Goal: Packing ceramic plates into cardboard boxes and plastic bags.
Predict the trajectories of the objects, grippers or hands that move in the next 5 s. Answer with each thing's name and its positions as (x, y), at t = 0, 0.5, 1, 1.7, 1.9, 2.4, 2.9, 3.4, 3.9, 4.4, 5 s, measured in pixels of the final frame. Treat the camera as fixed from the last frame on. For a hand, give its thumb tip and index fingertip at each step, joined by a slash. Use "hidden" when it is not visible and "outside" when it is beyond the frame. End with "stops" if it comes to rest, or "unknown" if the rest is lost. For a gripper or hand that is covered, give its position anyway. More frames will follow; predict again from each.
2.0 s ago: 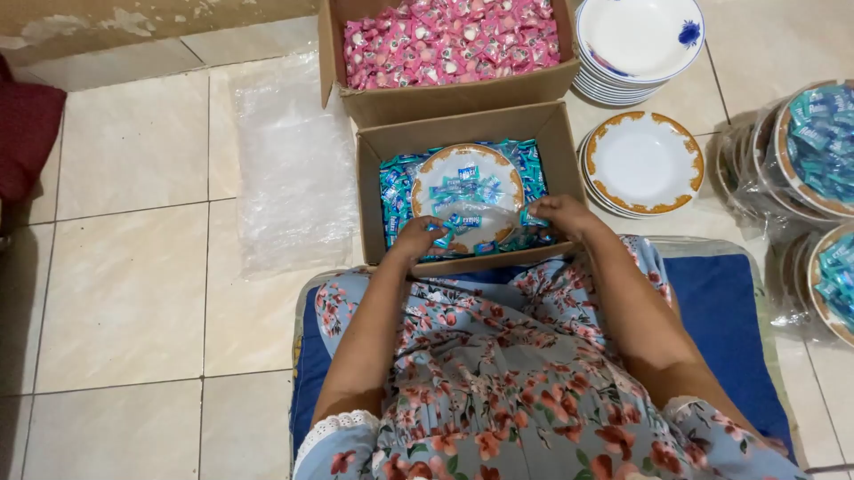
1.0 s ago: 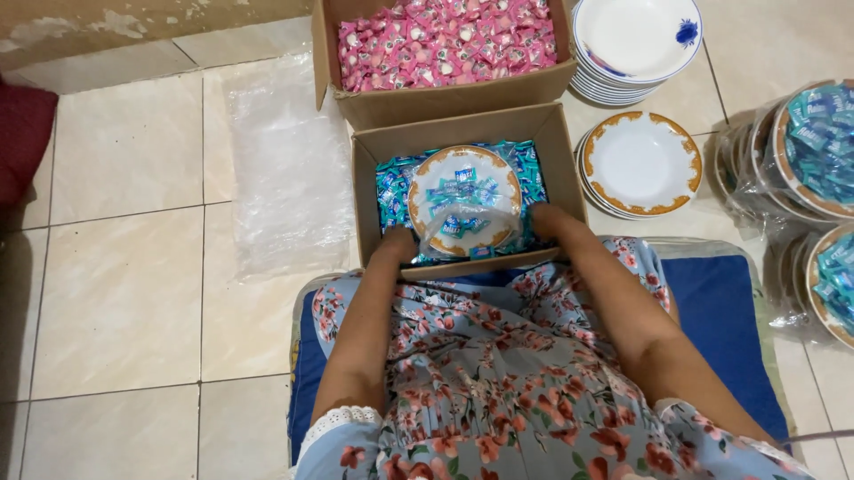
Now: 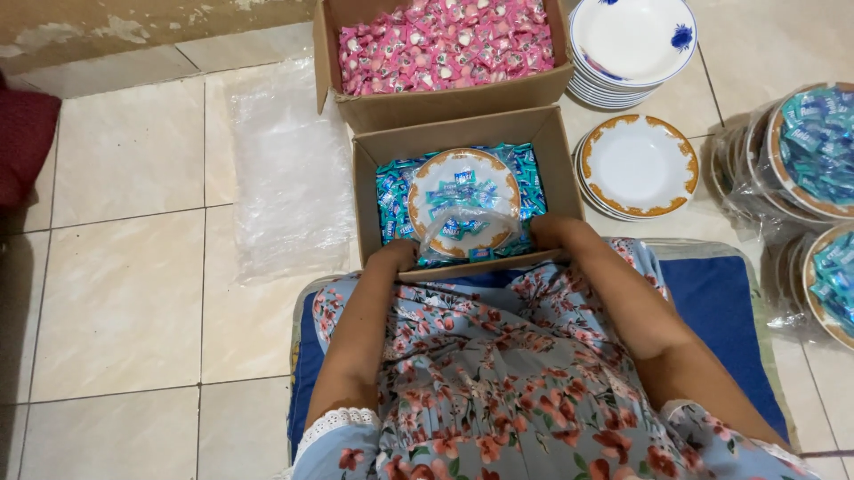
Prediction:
handful of blue candies: hidden (529, 218) (525, 221) (478, 221) hidden hidden hidden hidden hidden hidden hidden
handful of blue candies: hidden hidden (443, 249) (460, 229) hidden hidden hidden hidden hidden hidden hidden
handful of blue candies: hidden hidden hidden hidden hidden hidden hidden (531, 216) (535, 211) (533, 213) (508, 224)
left hand: (414, 266)/(416, 264) (407, 263)/(406, 260) (442, 241)/(438, 234) (460, 238)/(452, 206) (435, 225)/(446, 225) (424, 272)/(410, 270) (409, 268)/(415, 254) (401, 266)/(413, 250) (397, 257)/(401, 250) (441, 239)/(448, 228) (452, 236)/(452, 205)
right hand: (541, 249)/(535, 246) (536, 223)/(526, 222) (523, 221)/(520, 221) (488, 226)/(475, 210) (503, 208)/(494, 201) (525, 251)/(529, 250) (535, 245)/(533, 242) (542, 224)/(533, 222) (539, 217)/(523, 210) (528, 220)/(524, 209) (509, 224)/(500, 213)

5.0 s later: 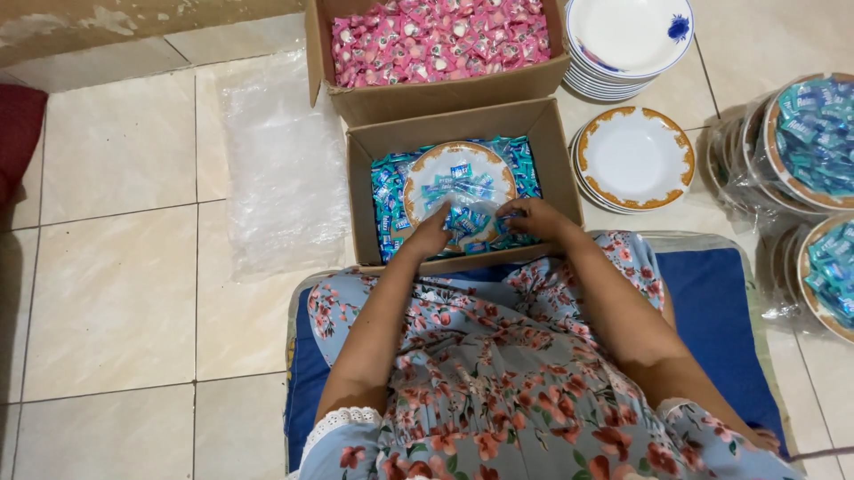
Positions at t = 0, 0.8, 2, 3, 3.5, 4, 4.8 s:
left hand: (449, 232)/(448, 201) (447, 252)/(452, 242) (444, 251)/(451, 243) (406, 266)/(403, 258) (403, 253)/(408, 253) (402, 254)/(406, 254) (398, 259)/(405, 256)
right hand: (506, 219)/(497, 208) (452, 229)/(457, 221) (470, 246)/(462, 249) (525, 231)/(526, 229) (527, 237)/(529, 237) (538, 236)/(536, 236) (521, 223)/(526, 222)

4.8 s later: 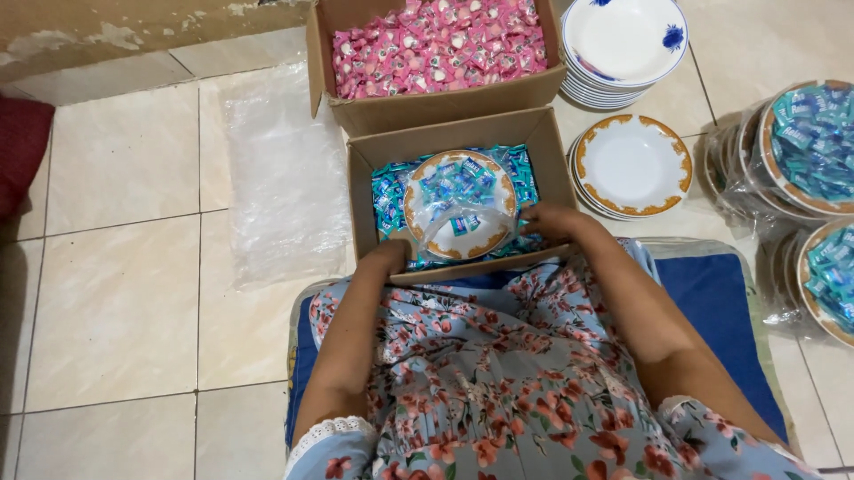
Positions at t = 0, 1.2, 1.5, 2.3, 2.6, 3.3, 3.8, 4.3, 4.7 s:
left hand: (397, 267)/(404, 264) (444, 240)/(454, 216) (406, 245)/(403, 245) (410, 274)/(413, 263) (406, 267)/(411, 261) (412, 259)/(411, 258) (397, 232)/(402, 234) (402, 237)/(404, 235) (393, 237)/(396, 232)
right hand: (518, 230)/(523, 230) (487, 230)/(478, 214) (521, 205)/(523, 204) (531, 252)/(530, 247) (528, 233)/(527, 230) (527, 213)/(527, 214) (528, 212)/(526, 210) (523, 209)/(522, 208) (521, 210)/(519, 208)

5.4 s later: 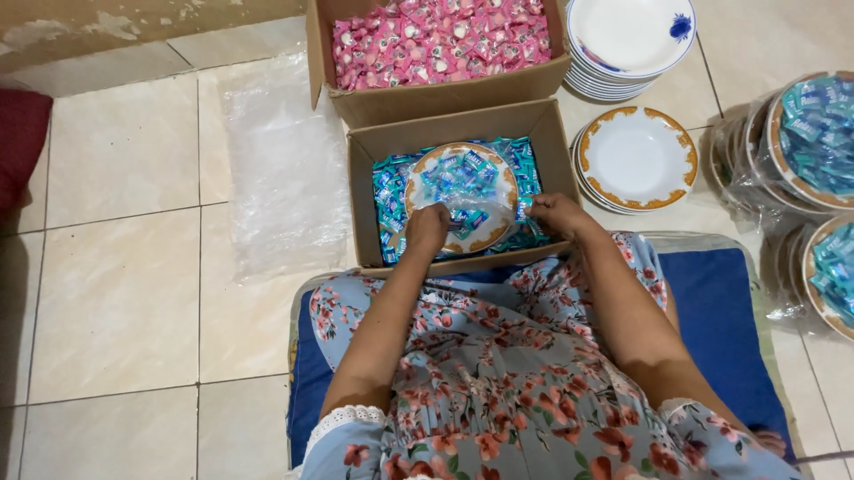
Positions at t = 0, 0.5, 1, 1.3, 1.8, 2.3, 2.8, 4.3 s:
handful of blue candies: (524, 209) (511, 218) (472, 223) hidden hidden hidden hidden hidden
left hand: (443, 222)/(449, 221) (446, 243)/(446, 240) (438, 237)/(443, 218) (404, 221)/(406, 222) (413, 270)/(408, 261) (407, 266)/(409, 253) (404, 257)/(408, 257) (454, 229)/(449, 222)
right hand: (524, 210)/(529, 215) (512, 223)/(511, 225) (486, 226)/(472, 211) (517, 193)/(511, 193) (520, 248)/(521, 245) (529, 228)/(525, 229) (526, 206)/(524, 202) (516, 218)/(518, 204)

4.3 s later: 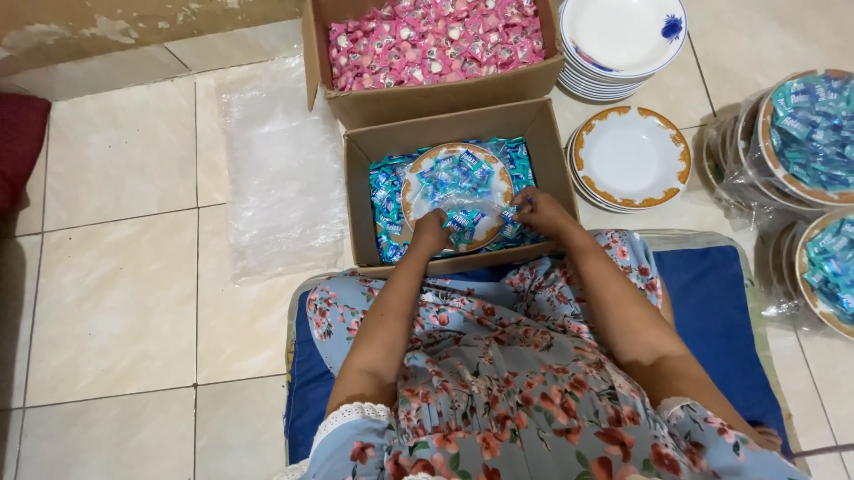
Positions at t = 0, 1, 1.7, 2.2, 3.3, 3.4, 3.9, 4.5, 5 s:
handful of blue candies: (510, 212) (456, 215) hidden hidden hidden hidden hidden hidden hidden
handful of blue candies: hidden hidden hidden (523, 206) (531, 196) (531, 198) (522, 209) (471, 223) hidden
handful of blue candies: hidden hidden hidden hidden (397, 220) (403, 221) (447, 221) (450, 224) hidden
left hand: (452, 230)/(446, 223) (427, 233)/(446, 233) (410, 269)/(408, 266) (405, 263)/(401, 257) (397, 232)/(394, 227) (408, 230)/(404, 228) (446, 235)/(442, 222) (437, 233)/(449, 217) (450, 248)/(452, 230)
right hand: (513, 218)/(515, 204) (467, 251)/(453, 215) (513, 249)/(520, 247) (526, 233)/(529, 228) (525, 191)/(528, 195) (521, 197)/(525, 201) (512, 228)/(519, 211) (476, 227)/(469, 222) (466, 253)/(448, 217)

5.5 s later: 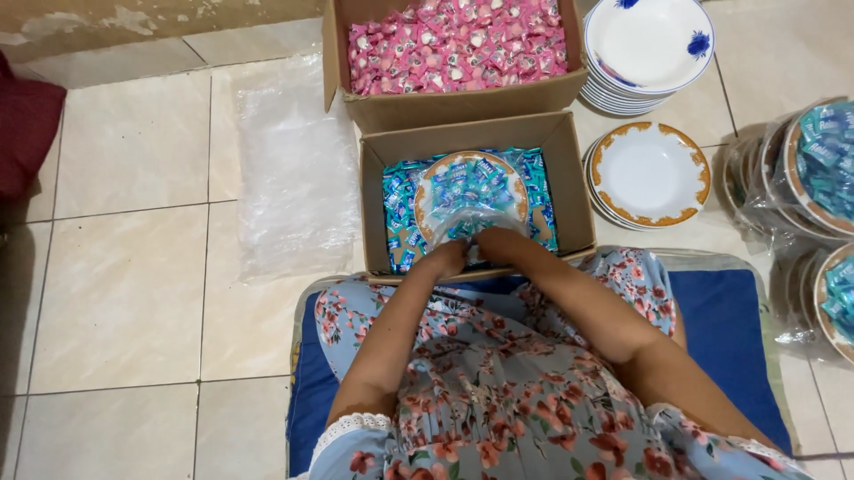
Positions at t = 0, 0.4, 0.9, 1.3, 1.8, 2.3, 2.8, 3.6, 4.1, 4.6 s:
handful of blue candies: hidden hidden hidden hidden hidden hidden hidden (549, 204) (549, 206) (538, 218)
handful of blue candies: hidden hidden hidden hidden hidden hidden hidden (406, 223) (425, 221) (473, 219)
left hand: (467, 259)/(468, 250) (462, 252)/(468, 241) (415, 213)/(415, 207) (423, 218)/(419, 198) (433, 265)/(422, 242) (438, 251)/(421, 234) (413, 246)/(412, 248) (421, 223)/(416, 226) (424, 226)/(429, 213) (461, 230)/(467, 218)
right hand: (477, 260)/(478, 249) (486, 237)/(482, 232) (533, 189)/(528, 176) (528, 206)/(518, 182) (531, 227)/(531, 225) (534, 215)/(534, 216) (543, 222)/(541, 214) (537, 207)/(542, 199) (545, 209)/(545, 201) (530, 227)/(536, 216)

